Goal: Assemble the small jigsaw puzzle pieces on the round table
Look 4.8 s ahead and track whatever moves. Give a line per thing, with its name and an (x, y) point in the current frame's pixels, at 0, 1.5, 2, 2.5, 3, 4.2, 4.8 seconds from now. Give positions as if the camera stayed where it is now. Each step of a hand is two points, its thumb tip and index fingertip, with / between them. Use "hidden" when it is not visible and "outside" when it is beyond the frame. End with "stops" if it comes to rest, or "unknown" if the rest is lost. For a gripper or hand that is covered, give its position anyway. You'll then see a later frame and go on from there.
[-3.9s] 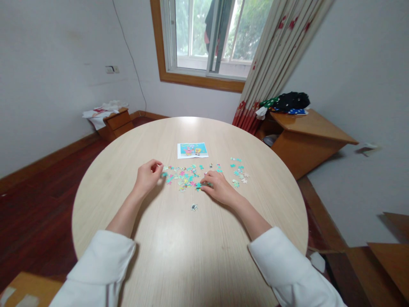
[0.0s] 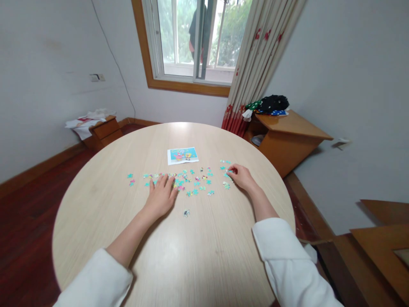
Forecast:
left hand: (176, 188)/(175, 179) (172, 188)/(170, 178) (172, 188)/(170, 179) (172, 188)/(170, 179) (171, 187)/(171, 179) (158, 183)/(155, 176) (143, 182)/(142, 174)
right hand: (227, 172)/(228, 172) (233, 173)/(238, 175) (234, 172)/(236, 175) (224, 184)/(228, 184) (220, 168)/(219, 169) (190, 202)/(189, 187) (179, 209)/(178, 189)

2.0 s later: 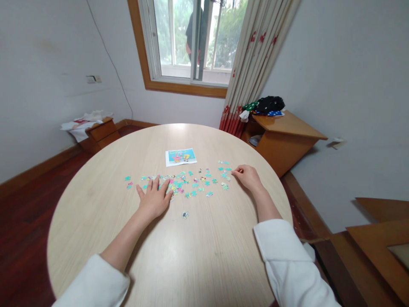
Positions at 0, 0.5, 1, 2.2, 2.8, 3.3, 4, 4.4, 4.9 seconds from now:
left hand: (171, 190)/(168, 181) (170, 189)/(169, 181) (169, 189)/(170, 181) (156, 185)/(153, 178) (141, 184)/(140, 176) (145, 181)/(145, 172) (151, 199)/(155, 183) (161, 208)/(166, 191) (162, 214)/(165, 194)
right hand: (232, 173)/(234, 176) (223, 185)/(227, 185) (218, 169)/(218, 170) (188, 203)/(188, 188) (177, 211)/(176, 191) (154, 210)/(158, 191) (182, 214)/(182, 193) (206, 197)/(206, 181) (217, 173)/(220, 165)

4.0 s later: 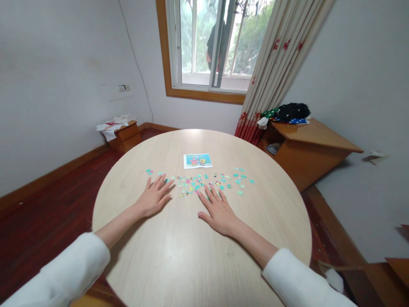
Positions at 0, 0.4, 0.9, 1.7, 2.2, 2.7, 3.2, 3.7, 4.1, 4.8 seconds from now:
left hand: (171, 195)/(174, 182) (180, 205)/(184, 190) (180, 210)/(183, 193) (194, 198)/(192, 185) (194, 206)/(192, 192) (193, 186)/(190, 176) (188, 195)/(186, 183) (175, 190)/(170, 179) (165, 192)/(164, 182) (164, 177)/(158, 170)
right hand: (198, 213)/(198, 193) (221, 200)/(221, 185) (232, 178)/(235, 171) (213, 190)/(216, 177) (217, 182)/(221, 172) (194, 186)/(196, 176) (188, 181)/(189, 171) (202, 185)/(205, 174) (219, 188)/(221, 176) (230, 176)/(234, 169)

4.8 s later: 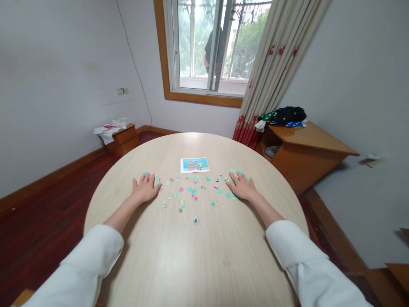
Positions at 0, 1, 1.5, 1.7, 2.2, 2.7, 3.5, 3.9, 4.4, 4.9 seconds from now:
left hand: (160, 182)/(154, 175) (183, 179)/(176, 170) (189, 189)/(186, 178) (195, 220)/(194, 201) (204, 233)/(203, 210) (172, 225)/(170, 205) (179, 193)/(174, 185) (194, 189)/(190, 179) (188, 191)/(183, 181) (137, 179)/(142, 176)
right hand: (227, 181)/(231, 173) (215, 172)/(220, 165) (215, 177)/(216, 170) (216, 189)/(216, 176) (205, 227)/(203, 206) (216, 216)/(217, 198) (222, 194)/(227, 180) unknown

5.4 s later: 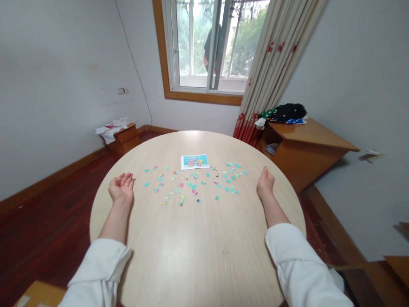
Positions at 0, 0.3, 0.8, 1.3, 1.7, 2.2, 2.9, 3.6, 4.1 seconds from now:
left hand: (116, 178)/(124, 174) (111, 179)/(124, 173) (123, 191)/(126, 185) (145, 206)/(143, 195) (177, 221)/(174, 205) (195, 226)/(196, 210) (166, 272)/(175, 244) (145, 207)/(144, 191) (149, 199)/(150, 189)
right hand: (266, 167)/(261, 168) (271, 167)/(265, 166) (270, 187)/(272, 182) (255, 211)/(257, 201) (221, 222)/(222, 208) (195, 226)/(192, 209) (223, 272)/(207, 253) (254, 200)/(255, 189) (252, 195)/(249, 187)

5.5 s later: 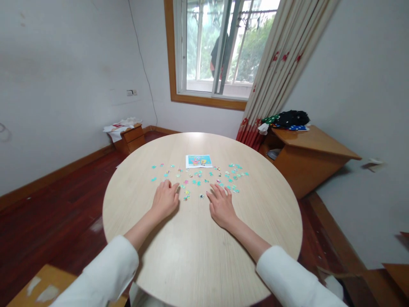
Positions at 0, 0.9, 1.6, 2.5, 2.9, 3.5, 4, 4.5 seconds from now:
pink puzzle piece: (178, 185) (158, 203) (160, 214) (190, 215) (192, 217) (192, 217) (194, 216) (195, 215)
pink puzzle piece with dark marks: (208, 194) (206, 214) (195, 213) (191, 208) (194, 207) (196, 209) (198, 215) (199, 214)
left hand: (175, 193)/(179, 186) (150, 212)/(159, 204) (150, 230)/(161, 216) (189, 234)/(192, 221) (190, 239)/(194, 222) (189, 240)/(195, 222) (189, 240)/(196, 222) (190, 238)/(198, 219)
right hand: (212, 203)/(206, 195) (215, 227)/(206, 216) (207, 225)/(195, 217) (198, 224)/(189, 213) (206, 220)/(192, 206) (208, 222)/(192, 213) (213, 231)/(194, 219) (214, 232)/(195, 218)

